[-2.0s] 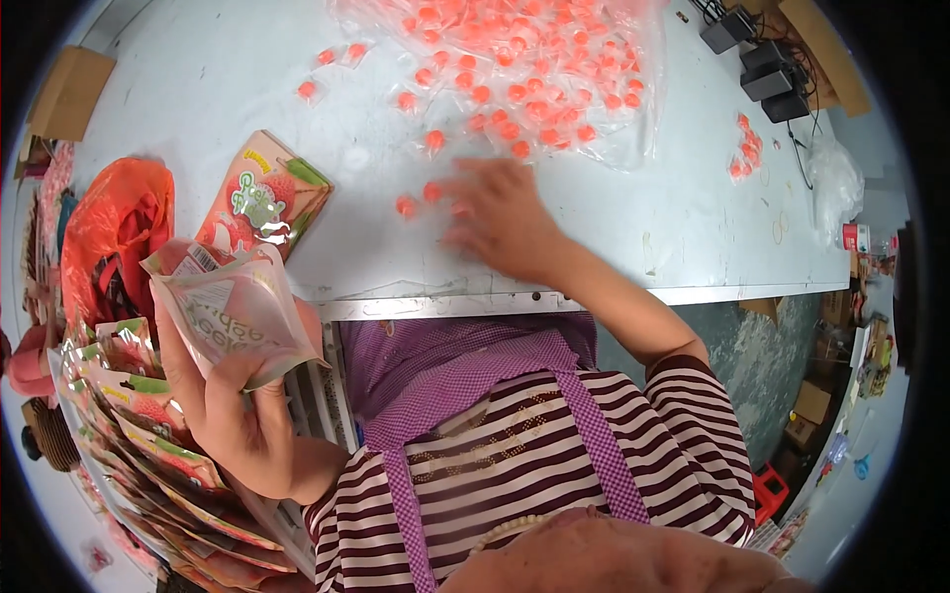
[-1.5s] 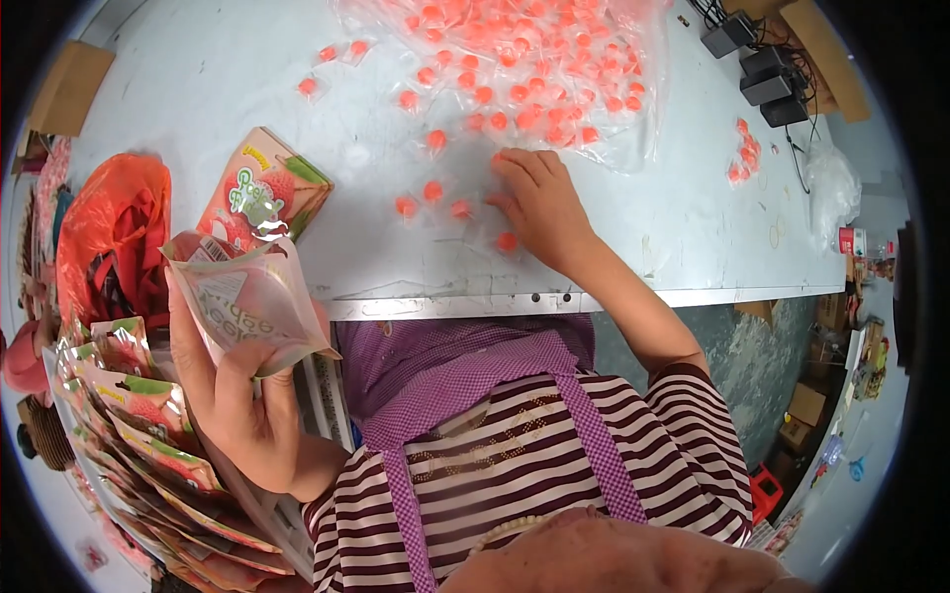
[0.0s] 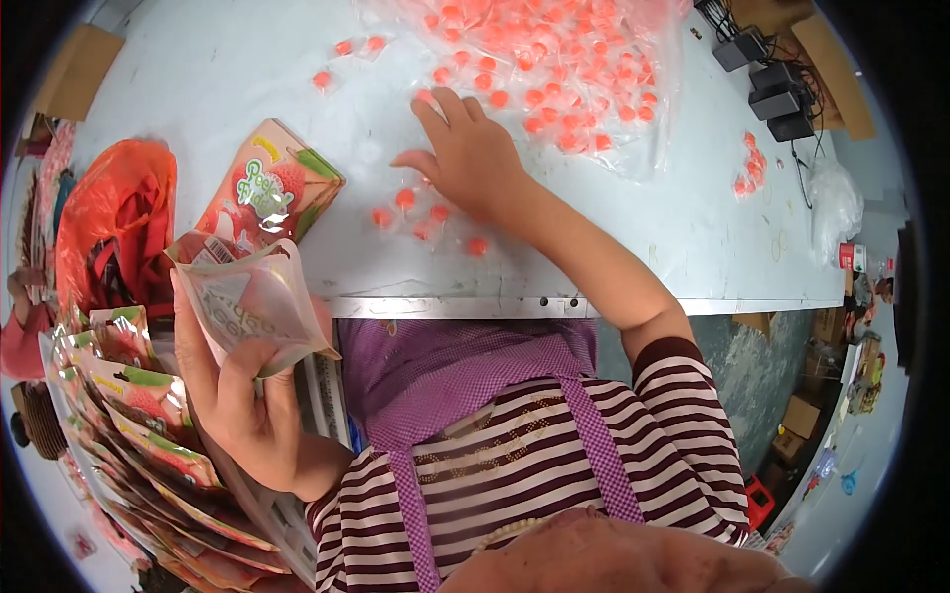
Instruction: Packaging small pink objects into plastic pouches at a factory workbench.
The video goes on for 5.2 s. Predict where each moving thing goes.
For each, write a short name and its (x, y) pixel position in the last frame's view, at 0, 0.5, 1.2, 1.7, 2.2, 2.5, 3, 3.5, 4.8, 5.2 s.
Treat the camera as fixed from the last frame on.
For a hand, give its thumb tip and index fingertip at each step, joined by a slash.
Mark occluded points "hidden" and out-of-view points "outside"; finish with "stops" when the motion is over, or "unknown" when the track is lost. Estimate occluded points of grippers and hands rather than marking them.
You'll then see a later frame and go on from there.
open pink printed candy pouch: (252, 304) (253, 297) (260, 297) (258, 294) (264, 303) (265, 300) (267, 294) (272, 301) (328, 346) (352, 246)
handful of wrapped pink candies: (425, 221) (425, 221) (425, 221) (421, 200) (419, 199) (419, 199) (419, 199) (419, 199) (407, 209) (419, 199)
left hand: (275, 349)/(262, 343) (274, 345)/(261, 340) (283, 342)/(265, 339) (279, 347)/(267, 337) (288, 350)/(268, 343) (290, 353)/(271, 346) (292, 347)/(273, 333) (295, 354)/(279, 340) (320, 388)/(296, 380) (373, 267)/(367, 251)
right hand: (404, 163)/(421, 115) (435, 122)/(458, 95) (433, 102)/(451, 77) (402, 152)/(408, 126) (480, 136)/(487, 112) (452, 117)/(456, 92) (517, 113)/(525, 93) (536, 104)/(525, 92) (445, 256)/(406, 203) (446, 210)/(443, 193)

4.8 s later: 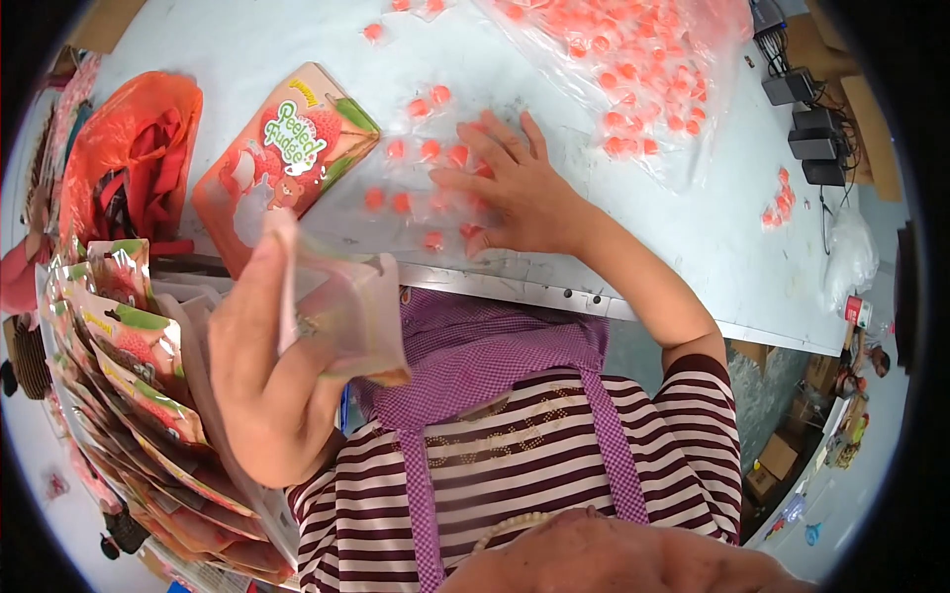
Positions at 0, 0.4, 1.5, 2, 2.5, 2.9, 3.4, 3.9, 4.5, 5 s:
open pink printed candy pouch: (344, 311) (380, 208) (368, 201) (378, 204) (367, 227) (312, 194) (244, 235) (250, 229) (328, 184) (336, 185)
handful of wrapped pink candies: (441, 178) (453, 170) (446, 163) (431, 158) (436, 197) (436, 197) (436, 197) (444, 202) (471, 166) (480, 148)
left hand: (329, 356)/(305, 345) (399, 233)/(396, 215) (434, 197)/(436, 189) (423, 196)/(411, 185) (383, 179)/(370, 174) (286, 188)/(278, 177) (203, 295)/(187, 280) (243, 300)/(237, 297) (344, 227)/(320, 223) (333, 223)/(342, 197)
right hand: (470, 232)/(440, 173) (478, 186)/(479, 169) (442, 129)/(429, 122) (449, 130)/(416, 128) (394, 226)/(367, 169) (346, 232)/(345, 216) (410, 160)/(383, 98) (433, 247)/(405, 166) (422, 224)/(410, 179) (429, 209)/(420, 193)

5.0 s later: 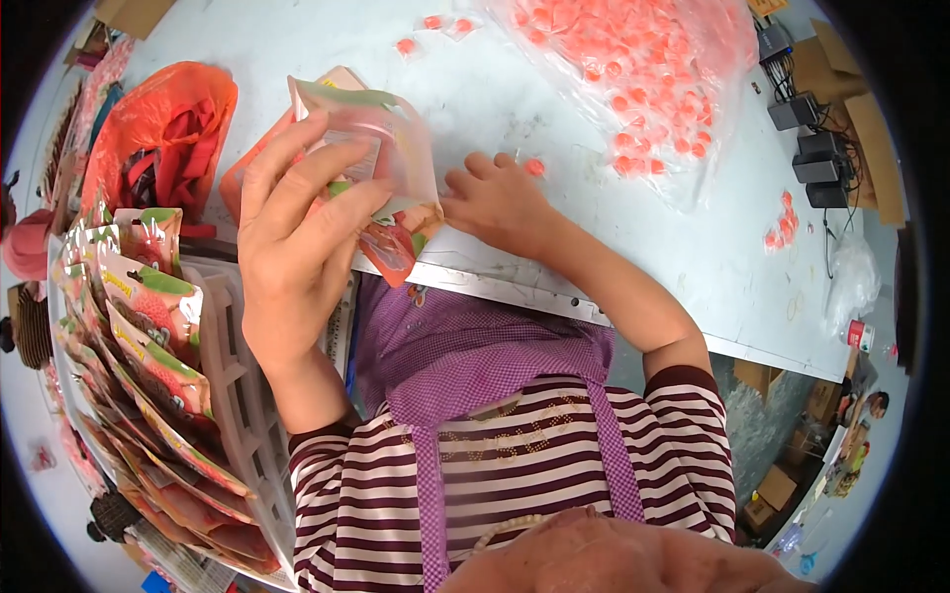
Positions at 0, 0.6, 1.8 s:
open pink printed candy pouch: (374, 175) (437, 192) (431, 216)
handful of wrapped pink candies: (502, 157) (525, 110) hidden
left hand: (366, 210)/(379, 185) (470, 197)/(487, 192) (458, 195)/(474, 190)
right hand: (449, 217)/(442, 201) (555, 72)/(525, 61) (548, 163)/(481, 175)

